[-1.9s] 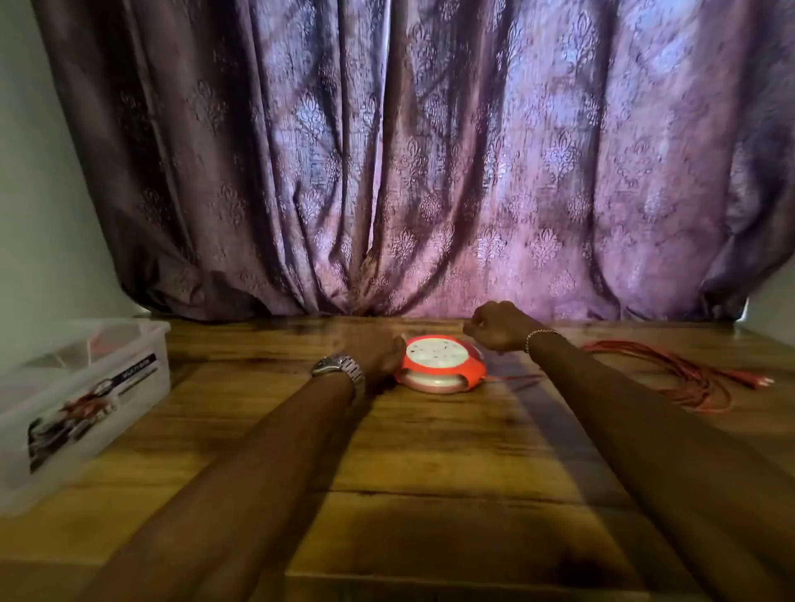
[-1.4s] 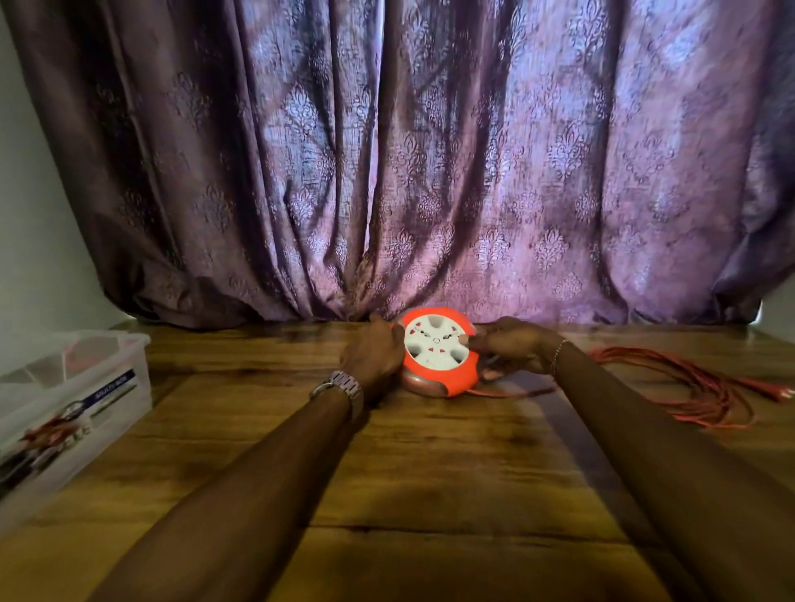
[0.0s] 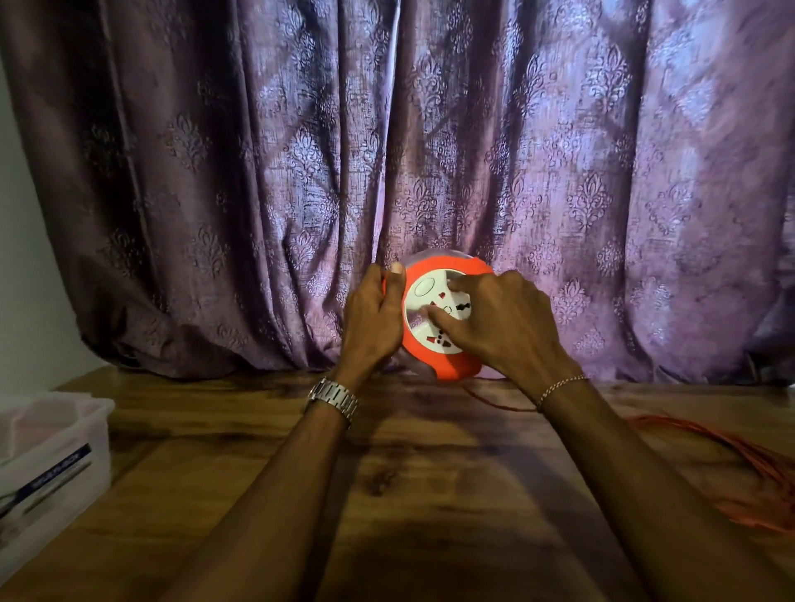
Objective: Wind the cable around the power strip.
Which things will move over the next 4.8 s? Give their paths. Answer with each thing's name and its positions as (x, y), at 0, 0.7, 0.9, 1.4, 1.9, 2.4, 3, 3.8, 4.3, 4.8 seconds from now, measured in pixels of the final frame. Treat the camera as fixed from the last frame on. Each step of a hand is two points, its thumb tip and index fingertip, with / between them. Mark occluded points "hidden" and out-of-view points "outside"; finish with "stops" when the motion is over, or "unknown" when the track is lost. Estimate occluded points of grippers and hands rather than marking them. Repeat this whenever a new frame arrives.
right hand: (424, 312)/(449, 283) (455, 329)/(416, 295) (421, 322)/(435, 272) (467, 326)/(416, 309) (425, 317)/(437, 267) (462, 324)/(413, 313) (426, 319)/(434, 271) (443, 332)/(419, 282) (471, 317)/(419, 307) (426, 320)/(430, 259)

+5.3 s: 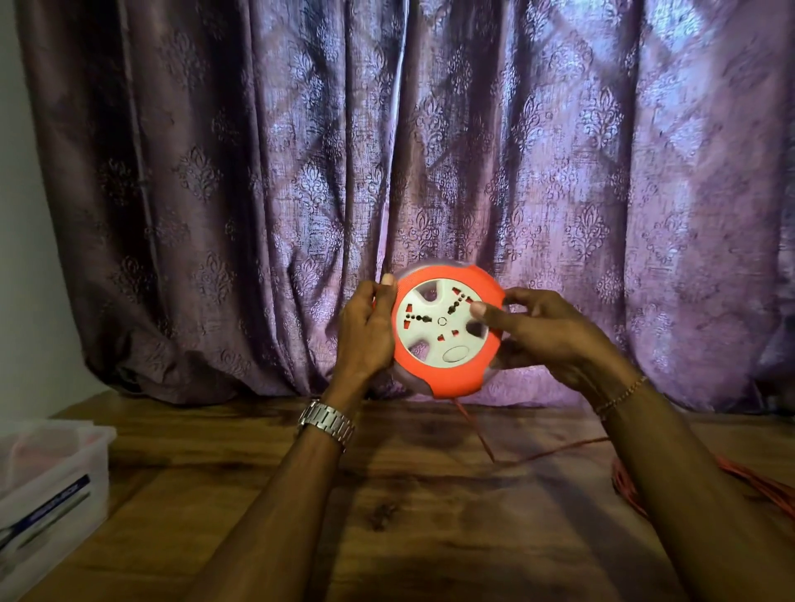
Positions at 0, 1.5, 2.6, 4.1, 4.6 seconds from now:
left hand: (391, 274)/(395, 305) (409, 272)/(406, 306) (410, 273)/(408, 305) (405, 274)/(403, 304) (404, 271)/(400, 303)
right hand: (472, 309)/(476, 313) (466, 345)/(424, 305) (467, 346)/(423, 311) (441, 336)/(445, 285) (474, 364)/(432, 344)

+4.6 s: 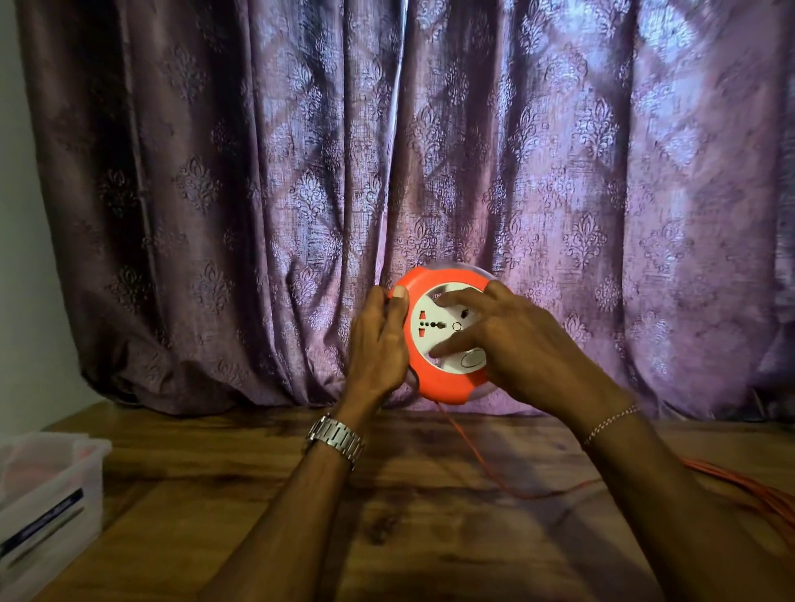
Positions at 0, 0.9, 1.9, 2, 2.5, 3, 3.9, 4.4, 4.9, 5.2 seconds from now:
right hand: (473, 374)/(431, 354) (485, 359)/(431, 349) (486, 365)/(431, 346) (485, 376)/(426, 345) (446, 327)/(454, 285) (482, 350)/(429, 344) (482, 346)/(440, 342) (473, 358)/(430, 319) (456, 332)/(451, 314) (484, 363)/(428, 346)

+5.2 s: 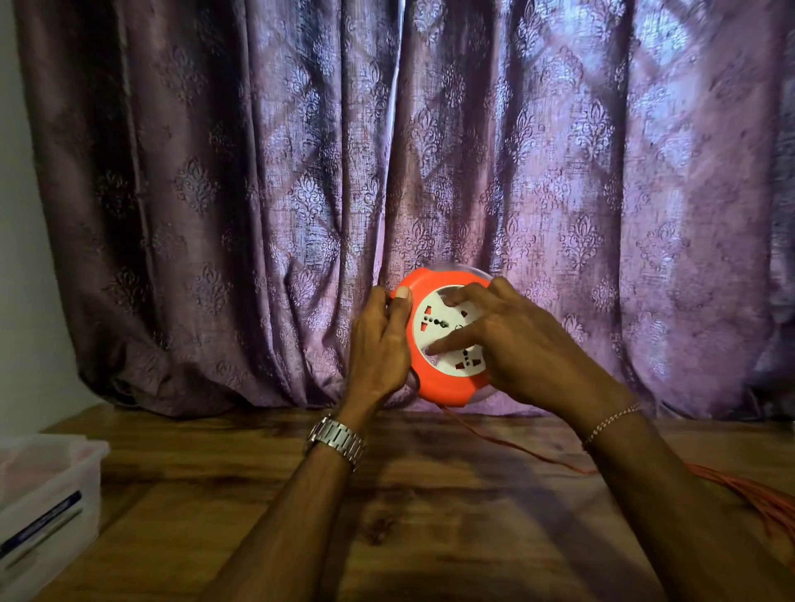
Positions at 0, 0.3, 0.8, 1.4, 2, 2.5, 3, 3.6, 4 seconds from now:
right hand: (482, 363)/(426, 346) (452, 361)/(435, 308) (482, 341)/(442, 340) (434, 350)/(443, 294) (474, 365)/(421, 342) (436, 351)/(450, 291) (470, 366)/(421, 347) (463, 336)/(446, 327) (473, 360)/(426, 346)

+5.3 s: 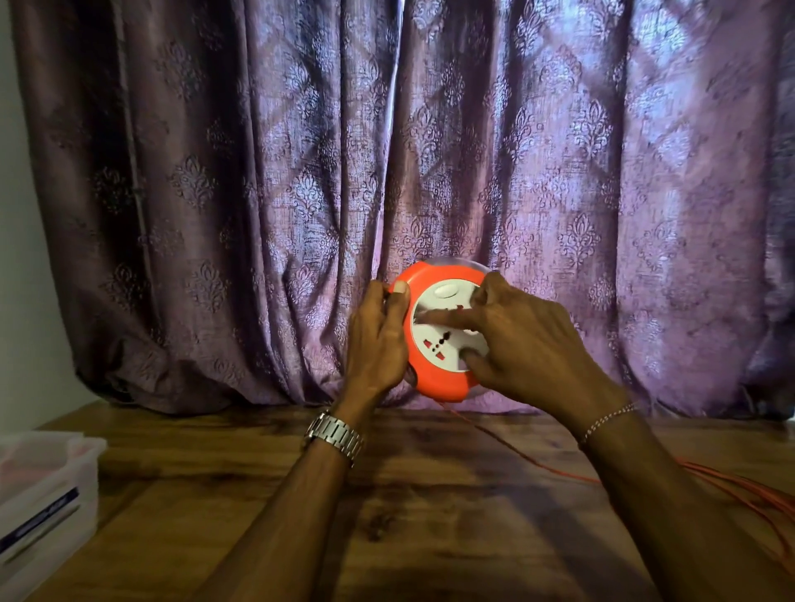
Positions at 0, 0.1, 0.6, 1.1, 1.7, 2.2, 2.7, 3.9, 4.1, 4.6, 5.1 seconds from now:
left hand: (401, 277)/(398, 308) (403, 278)/(399, 309) (401, 278)/(398, 307) (402, 280)/(400, 310) (396, 277)/(394, 308) (399, 278)/(398, 308) (385, 276)/(389, 306) (394, 275)/(394, 309) stops
right hand: (461, 352)/(424, 310) (444, 356)/(433, 296) (480, 347)/(436, 347) (450, 356)/(430, 300) (476, 356)/(428, 343) (445, 353)/(433, 298) (477, 349)/(427, 336) (478, 339)/(434, 327) (476, 355)/(417, 332) (430, 333)/(446, 283) (475, 348)/(422, 338)

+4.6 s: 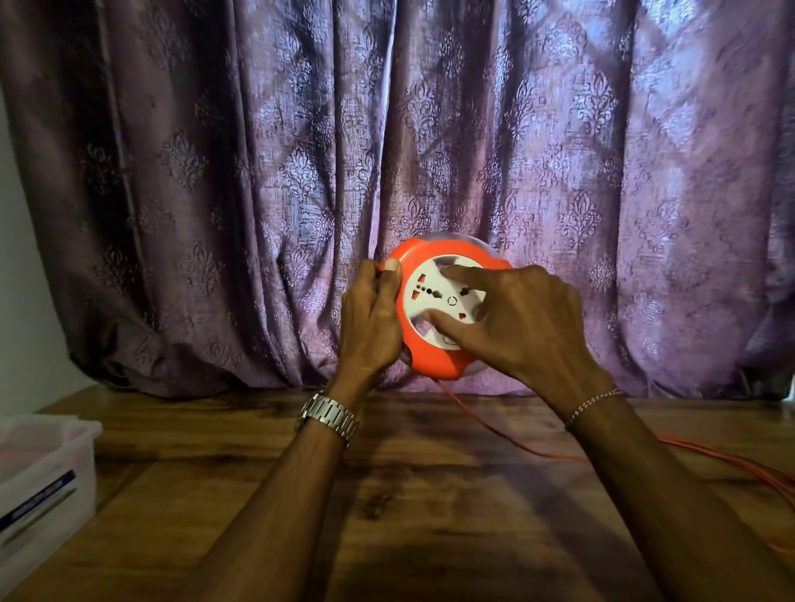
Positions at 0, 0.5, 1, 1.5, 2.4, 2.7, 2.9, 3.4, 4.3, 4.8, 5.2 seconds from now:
right hand: (428, 314)/(444, 263) (473, 329)/(420, 319) (433, 327)/(435, 269) (477, 320)/(428, 313) (433, 313)/(445, 277) (475, 340)/(418, 324) (468, 332)/(415, 309) (431, 321)/(445, 274) (436, 334)/(436, 271) (481, 318)/(440, 320) (466, 328)/(419, 299)

